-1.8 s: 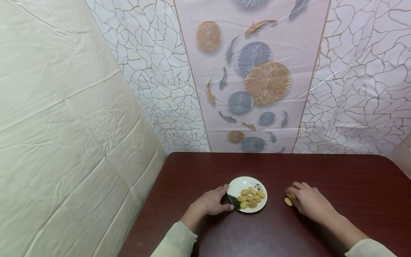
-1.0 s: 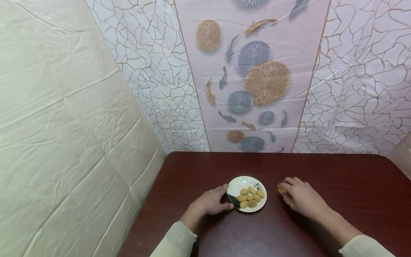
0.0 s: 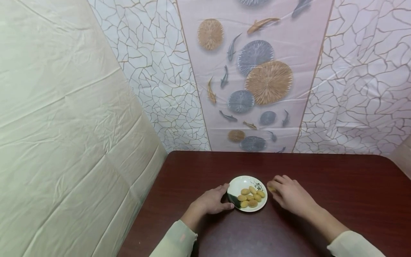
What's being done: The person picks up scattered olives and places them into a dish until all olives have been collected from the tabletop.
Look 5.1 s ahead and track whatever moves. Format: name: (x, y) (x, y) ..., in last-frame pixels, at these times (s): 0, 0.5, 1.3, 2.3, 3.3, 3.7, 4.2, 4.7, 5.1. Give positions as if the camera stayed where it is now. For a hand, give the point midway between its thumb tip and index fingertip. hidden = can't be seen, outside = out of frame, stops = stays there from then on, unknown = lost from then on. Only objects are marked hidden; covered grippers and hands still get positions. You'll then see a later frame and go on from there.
yellow-green olive: (272, 189) (269, 188) (265, 187) (260, 187) stops
right hand: (273, 189) (270, 188) (266, 188) (263, 188) (261, 186) (261, 186) (264, 186) (269, 189) (274, 191)

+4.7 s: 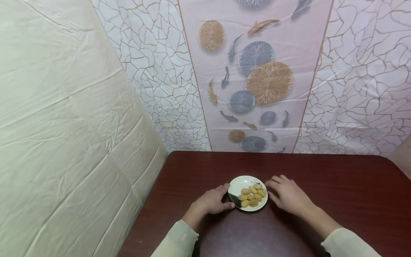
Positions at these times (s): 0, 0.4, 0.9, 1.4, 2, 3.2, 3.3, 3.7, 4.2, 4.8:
yellow-green olive: hidden hidden hidden (289, 200) (286, 199) (275, 190) (273, 189) (267, 186) (261, 186) (255, 186)
right hand: (269, 188) (274, 190) (285, 194) (290, 196) (287, 199) (275, 190) (273, 189) (269, 187) (264, 187) (258, 185)

